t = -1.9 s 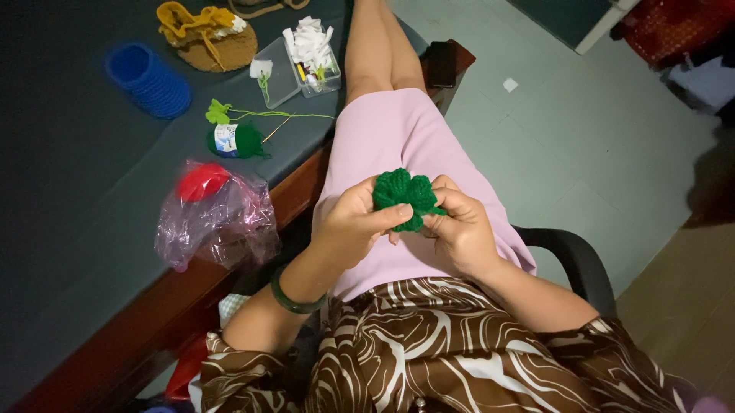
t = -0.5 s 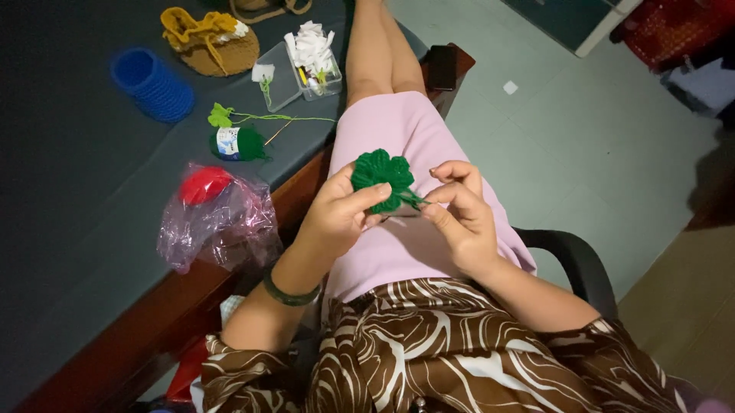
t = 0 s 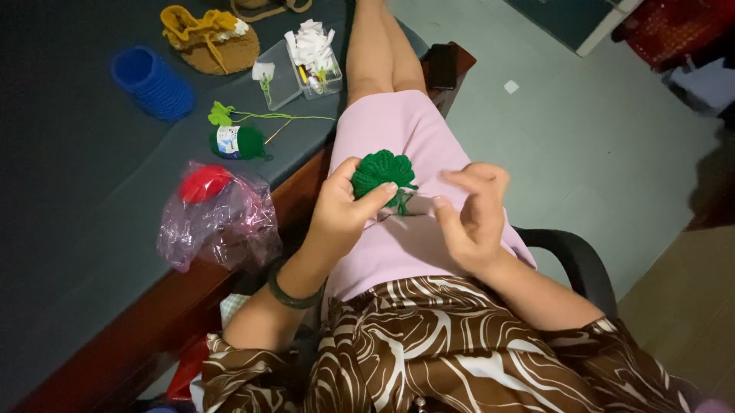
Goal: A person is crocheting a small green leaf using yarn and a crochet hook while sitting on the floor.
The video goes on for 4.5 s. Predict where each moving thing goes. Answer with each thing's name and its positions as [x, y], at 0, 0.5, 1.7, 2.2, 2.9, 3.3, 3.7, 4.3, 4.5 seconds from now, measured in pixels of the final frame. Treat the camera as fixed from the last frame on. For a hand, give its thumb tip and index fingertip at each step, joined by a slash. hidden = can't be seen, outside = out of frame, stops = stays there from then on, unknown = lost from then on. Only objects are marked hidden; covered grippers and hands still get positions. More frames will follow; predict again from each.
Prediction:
dark green crocheted clover leaf: [384, 179] [384, 179] [372, 168] [380, 177] [379, 174] [387, 176] stops
left hand: [394, 187]/[383, 180] [390, 183]/[382, 177] [371, 181]/[376, 165] [386, 177]/[372, 176] [382, 178]/[376, 180] [380, 171]/[386, 182] [377, 165]/[384, 179] [382, 166]/[384, 186] [382, 170]/[384, 186]
right hand: [434, 195]/[443, 168] [430, 228]/[433, 228] [687, 231]/[678, 235] [420, 233]/[431, 197] [390, 240]/[397, 241] [440, 188]/[437, 198] [428, 202]/[429, 221] [452, 216]/[443, 209] [416, 246]/[400, 247]

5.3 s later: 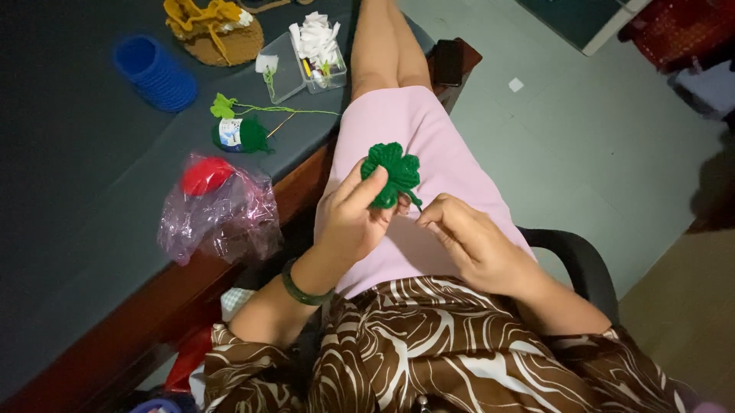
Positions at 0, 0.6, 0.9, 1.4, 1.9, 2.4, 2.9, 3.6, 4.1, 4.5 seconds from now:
dark green crocheted clover leaf: [392, 173] [399, 179] [405, 182] [409, 187] [409, 187] [410, 188] [409, 190] [408, 190] [406, 187] [403, 184]
small metal yarn needle: [420, 223] [415, 205] [413, 208] [413, 211] [412, 213] [411, 215] [412, 216] [413, 217] [412, 216] [415, 207]
left hand: [380, 167]/[389, 167] [399, 174]/[397, 188] [394, 176]/[402, 181] [396, 178]/[410, 181] [396, 180]/[409, 182] [400, 183]/[413, 179] [407, 181]/[413, 181] [408, 182]/[407, 189] stops
right hand: [431, 224]/[421, 227] [436, 215]/[422, 205] [432, 217]/[420, 206] [429, 220]/[418, 210] [427, 221]/[417, 211] [427, 222]/[416, 214] [428, 224]/[418, 218] [428, 224]/[417, 216] [422, 221]/[413, 213] [421, 217]/[412, 210]

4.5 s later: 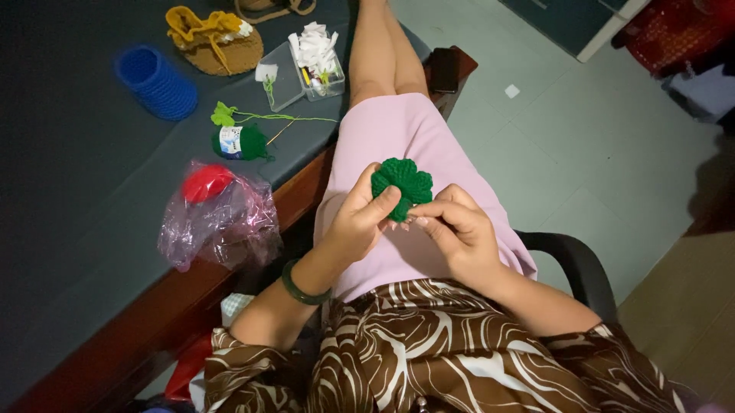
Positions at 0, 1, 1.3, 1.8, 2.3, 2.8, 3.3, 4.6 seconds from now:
dark green crocheted clover leaf: [401, 187] [405, 189] [405, 191] [404, 191] [405, 186] [406, 191] [408, 189] [391, 174]
left hand: [401, 185]/[400, 189] [406, 192]/[401, 194] [410, 198]/[398, 201] [410, 197]/[401, 198] [407, 185]/[406, 196] [415, 199]/[401, 196] [418, 198]/[403, 193] [384, 182]/[388, 166]
right hand: [419, 219]/[410, 213] [416, 216]/[415, 214] [408, 214]/[408, 219] [415, 215]/[413, 217] [418, 212]/[415, 211] [415, 212]/[417, 204] [423, 212]/[416, 218] [617, 225]/[649, 185]

